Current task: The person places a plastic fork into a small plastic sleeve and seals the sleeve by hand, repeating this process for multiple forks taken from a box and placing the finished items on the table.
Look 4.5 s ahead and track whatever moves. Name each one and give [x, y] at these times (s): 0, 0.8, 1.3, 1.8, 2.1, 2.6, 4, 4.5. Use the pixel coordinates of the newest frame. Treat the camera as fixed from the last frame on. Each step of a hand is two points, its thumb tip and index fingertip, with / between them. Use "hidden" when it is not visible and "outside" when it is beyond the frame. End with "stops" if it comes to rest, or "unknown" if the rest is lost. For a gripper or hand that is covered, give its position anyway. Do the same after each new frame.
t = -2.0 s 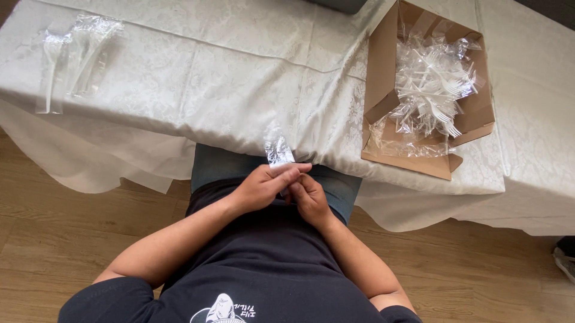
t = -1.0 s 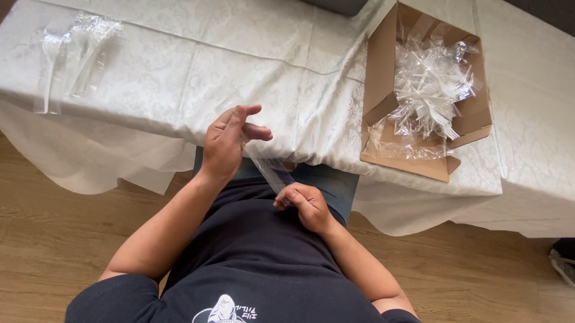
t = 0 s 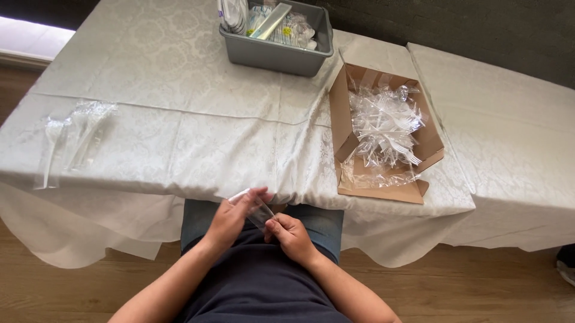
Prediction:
clear plastic sleeve: [254, 209] [237, 210] [248, 205] [251, 220] [240, 216] [208, 213] [232, 230] [266, 218]
white plastic fork: hidden hidden hidden hidden hidden [395, 146] [414, 110] [364, 203]
left hand: [251, 191]/[266, 186] [193, 169]/[227, 173] [235, 188]/[245, 178] [227, 181]/[247, 174] [219, 178]/[229, 171] [200, 180]/[202, 166] [225, 177]/[232, 176] [288, 177]/[289, 174]
right hand: [266, 221]/[264, 234] [268, 225]/[258, 227] [271, 229]/[262, 220] [262, 243]/[267, 215] [264, 240]/[261, 243] [391, 153]/[393, 145] [426, 129]/[421, 127] [409, 196]/[420, 187]

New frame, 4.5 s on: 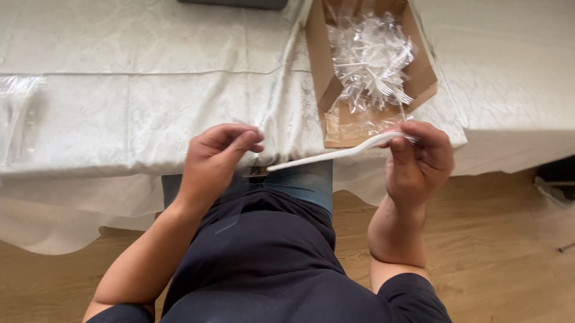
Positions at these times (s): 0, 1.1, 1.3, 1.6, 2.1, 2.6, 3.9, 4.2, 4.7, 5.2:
clear plastic sleeve: [235, 184] [255, 170] [255, 167] [232, 173] [206, 192] [213, 195] [214, 186] [215, 189] [240, 164] [281, 161]
white plastic fork: [346, 152] [266, 159] [266, 158] [267, 156] [239, 176] [234, 181] [212, 185] [213, 190] [233, 162] [271, 160]
left hand: [255, 133]/[255, 130] [271, 166]/[274, 136] [269, 166]/[267, 125] [281, 229]/[276, 213] [249, 179]/[251, 157] [260, 181]/[260, 159] [250, 176]/[251, 158] [250, 176]/[254, 160] [238, 162]/[238, 151] [263, 179]/[279, 182]
right hand: [395, 137]/[407, 125] [289, 143]/[285, 126] [277, 155]/[271, 133] [302, 146]/[312, 130] [287, 160]/[292, 149] [275, 172]/[276, 172] [267, 182]/[271, 174] [267, 181]/[266, 177] [286, 178]/[291, 176] [295, 164]/[291, 156]

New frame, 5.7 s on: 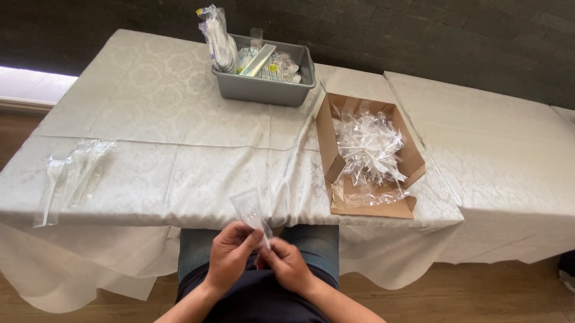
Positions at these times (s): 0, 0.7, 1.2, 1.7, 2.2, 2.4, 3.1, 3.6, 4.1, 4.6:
clear plastic sleeve: [255, 224] [250, 241] [265, 232] [252, 241] [232, 217] [246, 244] [261, 253] stops
white plastic fork: [261, 233] [255, 245] [268, 236] [257, 245] [236, 221] [244, 248] [259, 256] stops
left hand: [260, 235]/[256, 237] [239, 224]/[251, 225] [263, 227]/[269, 222] [224, 220]/[231, 214] [219, 202]/[228, 197] [252, 221]/[258, 226] [271, 229]/[277, 245] [277, 237]/[273, 251] [275, 241]/[273, 254] [269, 244]/[270, 254]
right hand: [264, 251]/[259, 243] [258, 257]/[255, 264] [266, 247]/[259, 243] [259, 257]/[255, 253] unknown

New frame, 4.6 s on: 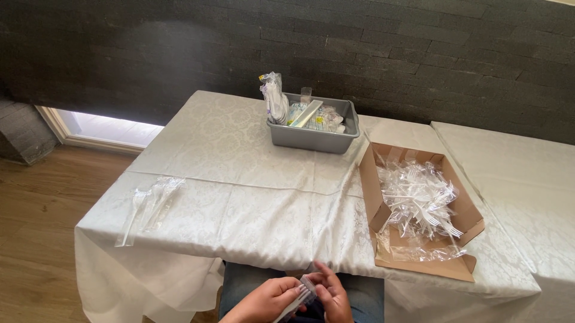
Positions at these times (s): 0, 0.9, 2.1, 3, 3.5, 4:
clear plastic sleeve: [296, 301] [296, 303] [284, 307] [293, 293] [297, 295] [299, 294]
white plastic fork: [293, 304] [293, 305] [281, 310] [291, 295] [296, 297] [296, 297]
right hand: [318, 286]/[313, 267] [313, 279]/[304, 280] [315, 283]/[310, 270] [309, 285]/[304, 280] [312, 283]/[309, 272] [313, 283]/[309, 273]

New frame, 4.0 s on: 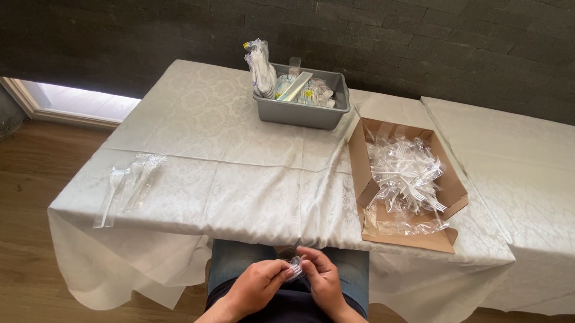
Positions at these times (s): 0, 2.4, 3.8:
clear plastic sleeve: [289, 273] [140, 186] [140, 186]
white plastic fork: [287, 275] [139, 186] [139, 186]
right hand: [303, 263]/[299, 253] [413, 189]/[422, 166] [335, 256]/[336, 248]

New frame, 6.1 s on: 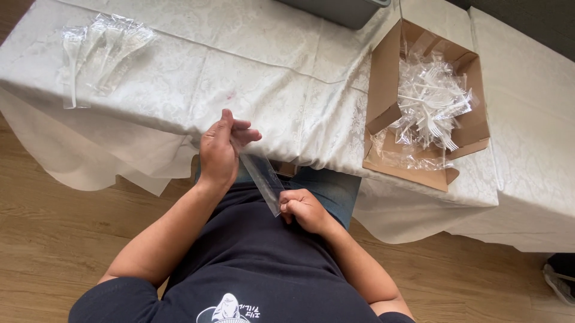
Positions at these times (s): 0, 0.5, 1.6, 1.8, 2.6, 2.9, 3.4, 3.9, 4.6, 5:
clear plastic sleeve: [259, 174] [266, 171] [262, 164] [269, 156] [258, 168] [256, 160] [243, 174] [227, 161] [254, 168] [265, 196]
white plastic fork: hidden hidden hidden hidden hidden hidden hidden [432, 118] [497, 128] [349, 161]
left hand: [225, 114]/[248, 123] [233, 135]/[260, 129] [227, 113]/[255, 127] [267, 155]/[280, 154] [221, 121]/[242, 123] [215, 124]/[233, 127] [221, 132]/[237, 127] [212, 135]/[225, 127] [252, 136]/[261, 137] [285, 149]/[293, 153]
right hand: [281, 207]/[282, 215] [280, 202]/[281, 212] [283, 190]/[273, 179] [294, 180]/[292, 158] [278, 194]/[276, 209] [289, 189]/[283, 174] [290, 204]/[298, 174] [433, 128]/[448, 131] [533, 157]/[555, 155] [388, 169]/[397, 166]

